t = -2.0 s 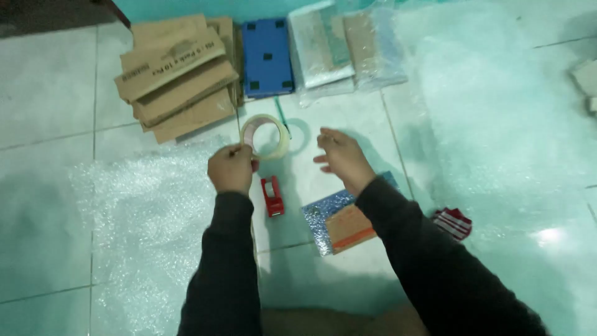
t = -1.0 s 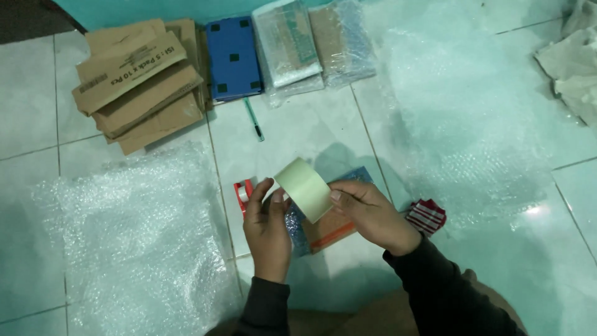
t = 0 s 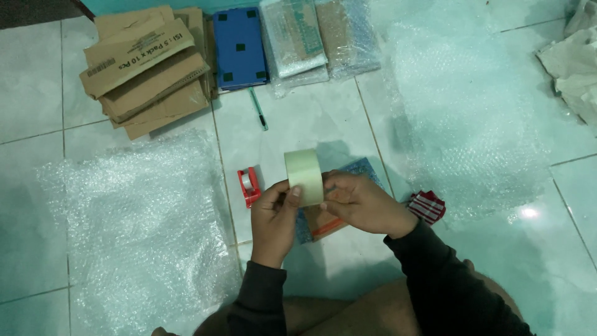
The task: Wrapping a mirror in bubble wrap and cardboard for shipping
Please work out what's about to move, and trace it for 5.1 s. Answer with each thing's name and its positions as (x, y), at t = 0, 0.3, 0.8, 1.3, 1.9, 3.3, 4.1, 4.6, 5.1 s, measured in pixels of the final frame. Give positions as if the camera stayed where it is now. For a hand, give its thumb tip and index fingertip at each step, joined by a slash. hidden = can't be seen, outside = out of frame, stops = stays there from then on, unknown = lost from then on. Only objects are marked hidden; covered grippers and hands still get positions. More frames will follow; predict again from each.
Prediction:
left hand: (297, 189)/(302, 183) (311, 197)/(313, 186) (300, 195)/(305, 185) (297, 201)/(305, 181) (306, 204)/(320, 192) (295, 207)/(308, 192) (295, 202)/(307, 186) (298, 208)/(313, 204) (301, 203)/(304, 175)
right hand: (326, 204)/(319, 201) (333, 183)/(322, 175) (328, 202)/(319, 188) (319, 203)/(312, 194) (316, 205)/(319, 194) (307, 197)/(306, 188) (310, 205)/(307, 184) (315, 194)/(311, 194) (307, 201)/(307, 198)

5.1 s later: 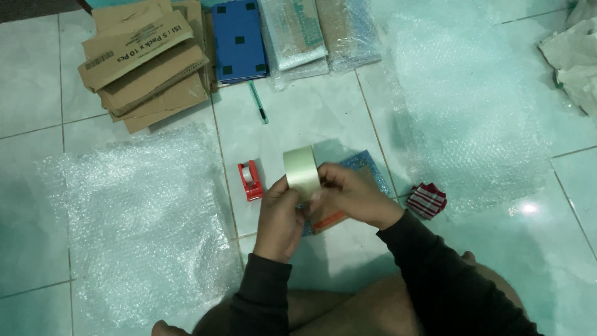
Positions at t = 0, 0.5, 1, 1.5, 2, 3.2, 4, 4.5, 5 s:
left hand: (302, 196)/(305, 169) (297, 191)/(305, 182) (299, 193)/(308, 177) (310, 200)/(318, 174) (312, 190)/(313, 174) (303, 207)/(311, 181) (287, 197)/(300, 174) (284, 199)/(297, 179) (290, 203)/(300, 180)
right hand: (308, 194)/(308, 192) (305, 200)/(303, 189) (313, 221)/(311, 211) (321, 198)/(323, 197) (319, 186)/(323, 196) (315, 201)/(312, 199) (296, 205)/(308, 203) (297, 206)/(307, 204) (300, 205)/(313, 201)

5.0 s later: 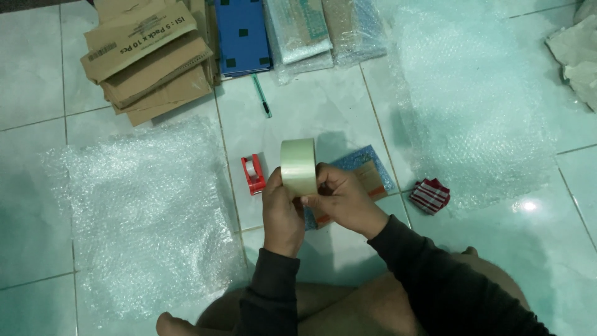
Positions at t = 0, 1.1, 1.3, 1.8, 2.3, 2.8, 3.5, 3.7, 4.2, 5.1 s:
roll of clear packing tape: (298, 167) (299, 169) (298, 170) (299, 170) (306, 168) (296, 178) (292, 179) (293, 180) (290, 182) (301, 220)
left hand: (293, 197)/(303, 174) (290, 193)/(295, 184) (289, 195)/(298, 183) (291, 196)/(299, 181) (308, 189)/(316, 167) (300, 193)/(315, 184) (300, 194)/(310, 188) (298, 195)/(309, 197) (297, 195)/(306, 192) (266, 210)/(281, 193)
right hand: (303, 200)/(316, 195) (303, 201)/(313, 199) (303, 202)/(314, 199) (306, 202)/(317, 197) (312, 188)/(326, 151) (311, 191)/(303, 172) (313, 195)/(301, 187) (310, 193)/(300, 174) (307, 196)/(298, 179) (317, 244)/(309, 192)

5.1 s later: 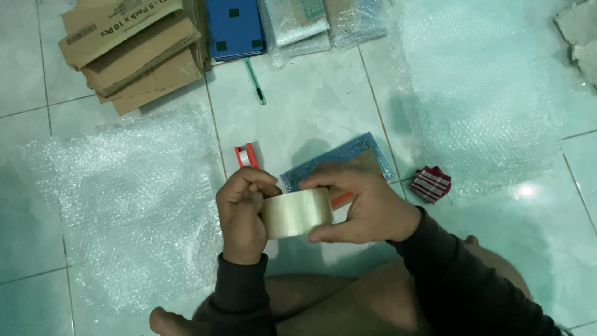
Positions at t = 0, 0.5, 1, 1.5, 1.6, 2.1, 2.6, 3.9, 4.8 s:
roll of clear packing tape: (297, 213) (306, 214) (299, 211) (285, 227) (283, 227) (277, 233) (280, 239) (283, 199) (285, 211)
left hand: (260, 202)/(275, 184) (267, 185)/(293, 181) (264, 181)/(287, 180) (268, 184)/(287, 185) (268, 187)/(288, 188) (275, 194)/(290, 198) (281, 201)/(295, 206) (266, 183)/(277, 159) (272, 189)/(289, 171)
right hand: (314, 239)/(304, 184) (296, 261)/(314, 192) (295, 254)/(317, 200) (319, 220)/(302, 207) (317, 215)/(301, 212) (314, 228)/(310, 223) (313, 227)/(316, 224) (314, 214)/(306, 189) (313, 205)/(306, 200)

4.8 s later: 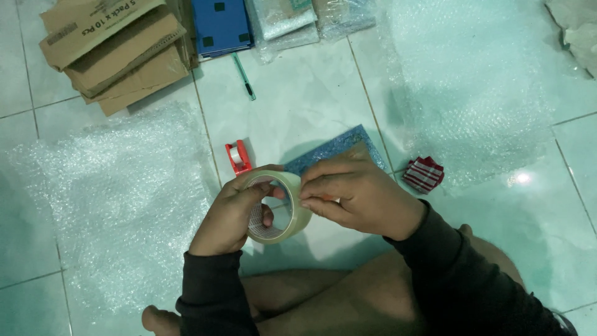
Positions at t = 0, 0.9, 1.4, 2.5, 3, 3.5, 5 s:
roll of clear packing tape: (276, 206) (278, 210) (282, 204) (300, 200) (291, 202) (289, 197) (285, 168)
left hand: (264, 184)/(280, 166) (272, 188)/(287, 177) (268, 184)/(282, 176) (285, 182)/(297, 157) (279, 184)/(286, 183) (270, 178)/(286, 192) (284, 182)/(282, 178)
right hand: (303, 199)/(295, 194) (314, 193)/(322, 211) (287, 232)/(299, 183) (304, 200)/(311, 175) (306, 189)/(299, 185) (314, 176)/(311, 184) (345, 143)/(336, 145)

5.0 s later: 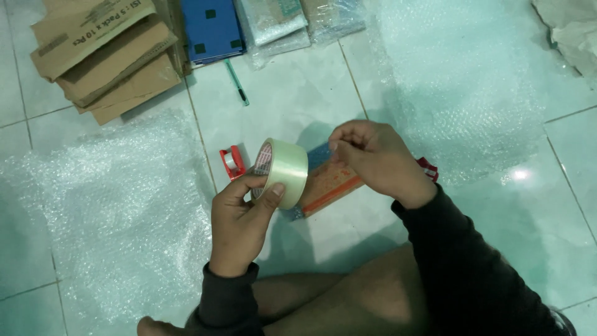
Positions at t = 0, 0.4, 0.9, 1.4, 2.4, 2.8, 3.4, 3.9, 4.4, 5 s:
roll of clear packing tape: (280, 174) (266, 170) (279, 174) (278, 175) (276, 180) (274, 176) (275, 178) (274, 176) (274, 183) (274, 189)
left hand: (280, 187)/(278, 183) (272, 182)/(266, 179) (286, 191)/(278, 183) (289, 193)/(282, 185) (280, 199)/(277, 188) (283, 189)/(278, 183) (280, 192)/(277, 185) (289, 189)/(277, 181) (291, 196)/(281, 189) (286, 195)/(284, 188)
right hand: (340, 147)/(331, 149) (287, 252)/(296, 257) (284, 206)/(291, 168) (286, 202)/(286, 171) (287, 208)/(293, 188) (282, 200)/(285, 172) (283, 199)/(284, 174) (297, 181)/(290, 169) (293, 180)/(295, 176) (298, 183)/(306, 191)

